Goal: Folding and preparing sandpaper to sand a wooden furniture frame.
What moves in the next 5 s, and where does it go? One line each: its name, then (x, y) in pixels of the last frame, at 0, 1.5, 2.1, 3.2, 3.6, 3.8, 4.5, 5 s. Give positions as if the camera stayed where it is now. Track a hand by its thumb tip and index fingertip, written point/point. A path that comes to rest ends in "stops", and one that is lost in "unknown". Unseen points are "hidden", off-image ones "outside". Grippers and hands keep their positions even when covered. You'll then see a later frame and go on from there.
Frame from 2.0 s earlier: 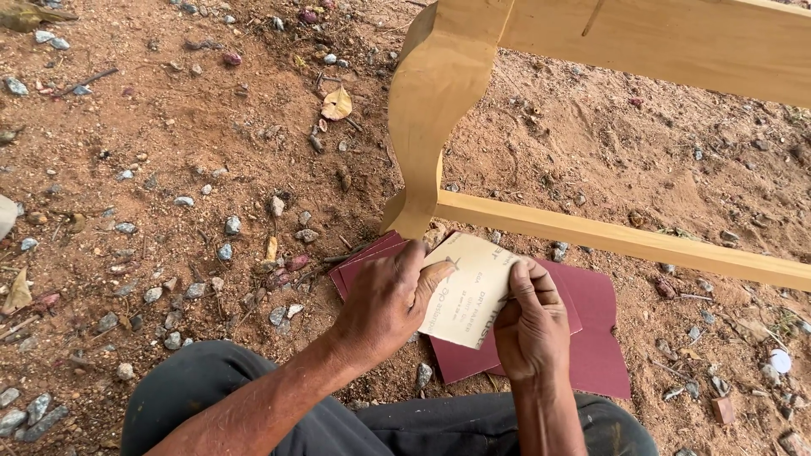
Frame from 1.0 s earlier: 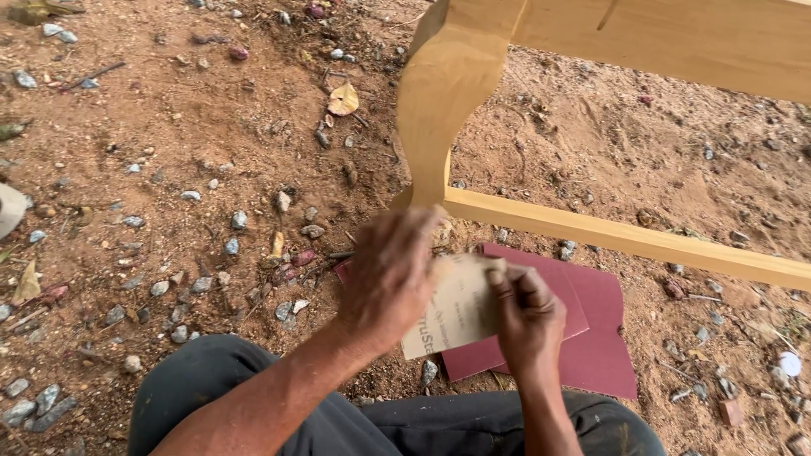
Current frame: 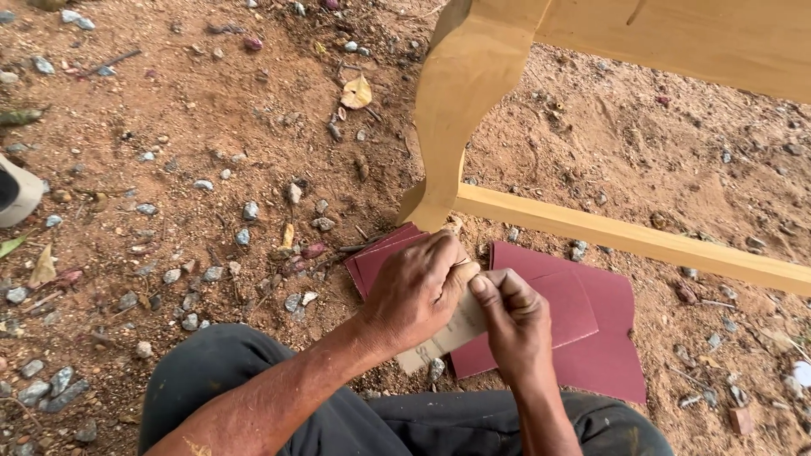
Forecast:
maroon sandpaper piece with tan backing: (454, 324) (463, 313) (453, 336) (408, 228) (426, 267) (435, 329) (447, 333) (446, 334)
left hand: (471, 264)/(456, 267) (462, 265)/(451, 273) (471, 278)/(454, 282) (398, 198)/(387, 199) (497, 325)/(486, 324) (462, 260)/(450, 246) (465, 272)/(462, 267) (467, 276)/(456, 280)
right hand: (478, 284)/(469, 291) (474, 291)/(468, 277) (482, 285)/(492, 278) (471, 291)/(478, 286) (493, 282)/(505, 270) (469, 292)/(471, 280) (482, 283)/(491, 273) (480, 286)/(493, 279)

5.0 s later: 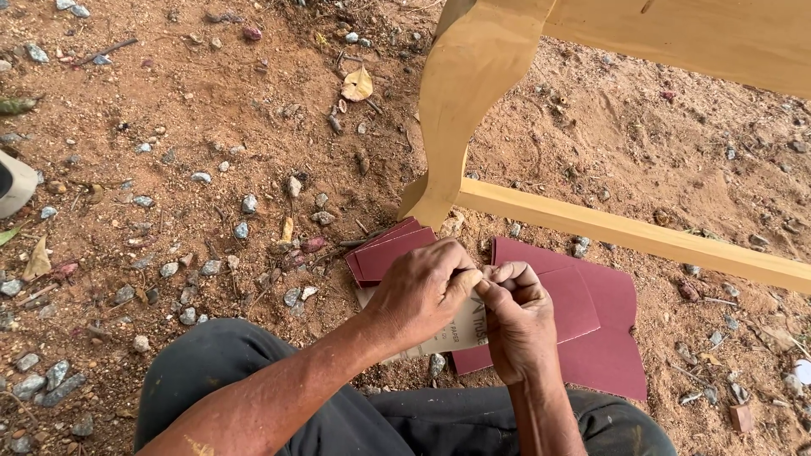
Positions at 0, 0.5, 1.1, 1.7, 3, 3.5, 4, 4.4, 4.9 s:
maroon sandpaper piece with tan backing: (450, 332) (430, 314) (486, 270) (441, 321) (403, 249) (426, 270) (451, 322) (451, 340) (417, 281)
left hand: (472, 274)/(461, 278) (451, 244)/(443, 247) (487, 282)/(470, 283) (463, 262)/(455, 253) (382, 180)/(377, 190) (515, 329)/(490, 319) (466, 267)/(457, 273) (469, 272)/(460, 278) (419, 212)/(410, 216)
right hand: (485, 284)/(498, 277) (474, 288)/(488, 286) (491, 278)/(484, 277) (483, 291)/(484, 280) (493, 288)/(501, 281) (505, 282)/(502, 273) (483, 289)/(488, 278) (482, 285)/(495, 276) (477, 293)/(493, 287)

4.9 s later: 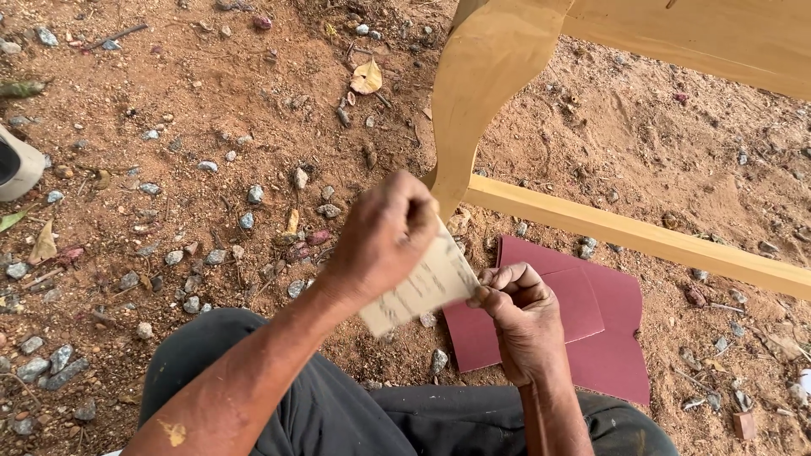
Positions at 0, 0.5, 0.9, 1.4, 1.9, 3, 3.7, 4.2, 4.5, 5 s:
maroon sandpaper piece with tan backing: (424, 279) (436, 280) (486, 272) (473, 295) (481, 273) (489, 274) (451, 336) (452, 323) (439, 326) (440, 292)
left hand: (429, 209)/(419, 213) (423, 193)/(421, 215) (445, 237)/(445, 233) (459, 269)/(458, 246) (456, 248)/(435, 243) (476, 302)/(492, 219) (488, 277)/(469, 278) (487, 281)/(463, 275) (475, 262)/(454, 265) (444, 216)/(434, 236)
right hand: (484, 292)/(500, 287) (496, 285)/(489, 279) (558, 266)/(555, 287) (522, 276)/(528, 263) (580, 275)/(507, 251) (488, 315)/(533, 246) (487, 294)/(474, 295) (487, 284)/(481, 284) (489, 289)/(484, 288) (499, 290)/(484, 285)

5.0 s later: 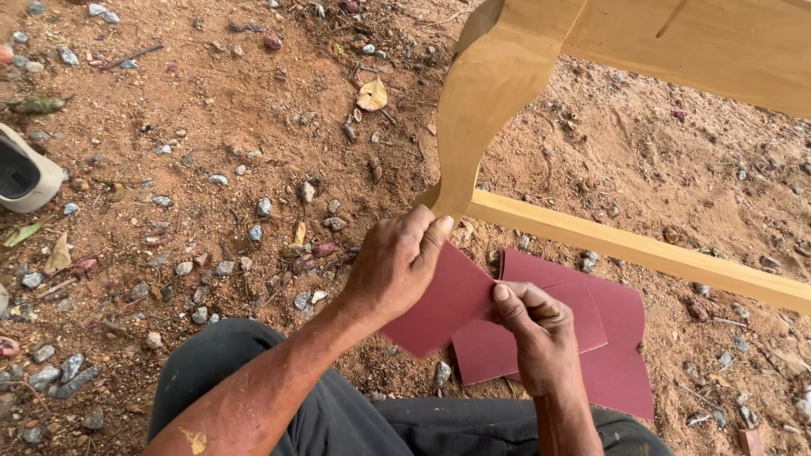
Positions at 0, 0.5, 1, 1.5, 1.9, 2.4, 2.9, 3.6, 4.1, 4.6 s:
maroon sandpaper piece with tan backing: (441, 298) (443, 331) (461, 303) (448, 274) (446, 267) (437, 320) (429, 347) (452, 350) (428, 344) (420, 320)
left hand: (444, 223)/(435, 242) (483, 272)/(465, 264) (464, 272)/(450, 256) (442, 239)/(430, 235) (445, 252)/(424, 232) (436, 309)/(424, 296) (423, 325)/(416, 313) (480, 307)/(463, 303) (449, 321)/(435, 294) (453, 274)/(433, 263)
right hand: (499, 296)/(485, 291) (490, 287)/(482, 295) (510, 281)/(506, 292) (500, 290)/(496, 289) (501, 292)/(499, 283) (491, 312)/(495, 279) (488, 326)/(485, 309) (491, 307)/(490, 302) (494, 328)/(491, 318) (510, 280)/(512, 266)

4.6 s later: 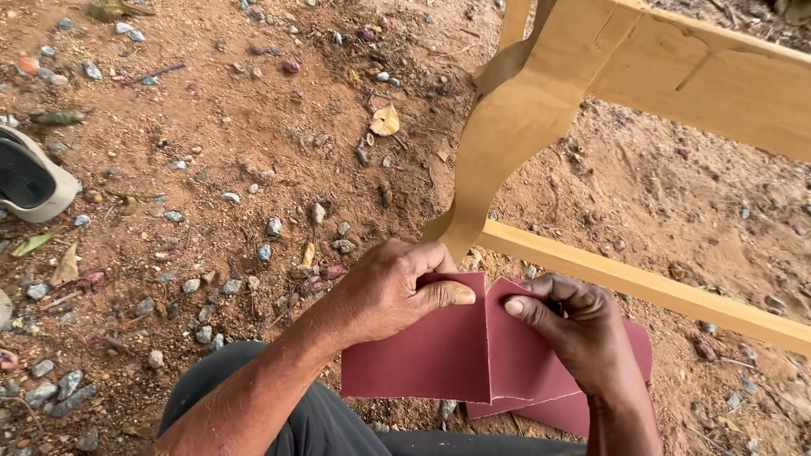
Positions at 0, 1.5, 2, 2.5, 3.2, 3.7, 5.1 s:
maroon sandpaper piece with tan backing: (431, 345) (521, 239) (505, 192) (507, 280) (440, 280) stops
maroon sandpaper piece with tan backing: hidden (578, 269) (620, 252) (519, 278) (445, 275) (438, 275) (438, 275)
long maroon sandpaper strip: (532, 395) (532, 395) (532, 395) (532, 395) (532, 395) (532, 359) (675, 268)
left hand: (468, 300)/(447, 289) (408, 222)/(395, 219) (348, 165)/(350, 175) (449, 239)/(447, 253) (418, 236)/(411, 227) (419, 237)/(394, 204) (532, 417)/(533, 443)
right hand: (521, 307)/(523, 293) (613, 268)/(596, 285) (649, 273)/(629, 287) (536, 274)/(521, 283) (583, 284)/(593, 266) (497, 365)/(489, 311) (667, 275)/(648, 268)

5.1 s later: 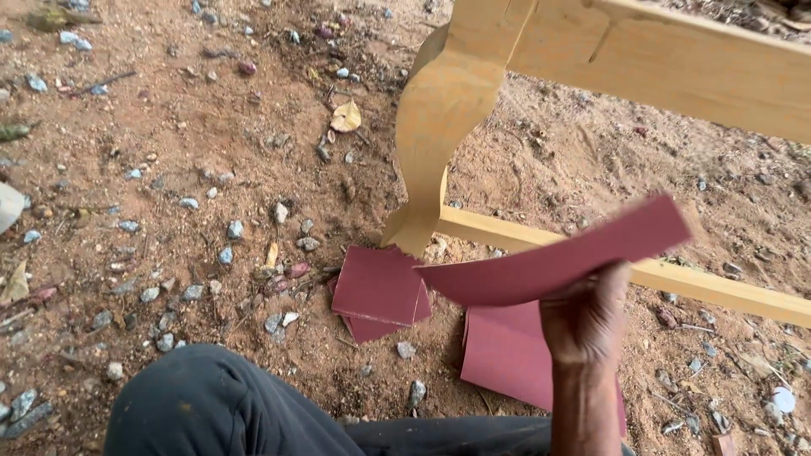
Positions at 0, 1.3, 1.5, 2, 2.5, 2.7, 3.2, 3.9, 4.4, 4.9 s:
long maroon sandpaper strip: (558, 262) (440, 318) (441, 320) (441, 322) (438, 324) (436, 325) (427, 339) (425, 277) (433, 277) (433, 275)
left hand: (491, 417)/(500, 442) (439, 290)/(435, 246) (438, 290)/(435, 245) (431, 281)/(431, 257) (428, 279)/(429, 260) (428, 279)/(426, 264) (429, 295)/(419, 296) (398, 241)/(395, 248) (397, 243)/(398, 250) (392, 239)/(393, 247)
right hand: (618, 264)/(602, 258) (493, 291)/(495, 266) (491, 291)/(492, 271) (493, 292)/(492, 272) (490, 294)/(489, 274) (483, 295)/(484, 276) (455, 303)/(457, 288) (449, 316)/(475, 264) (439, 303)/(450, 287) (445, 300)/(450, 285)

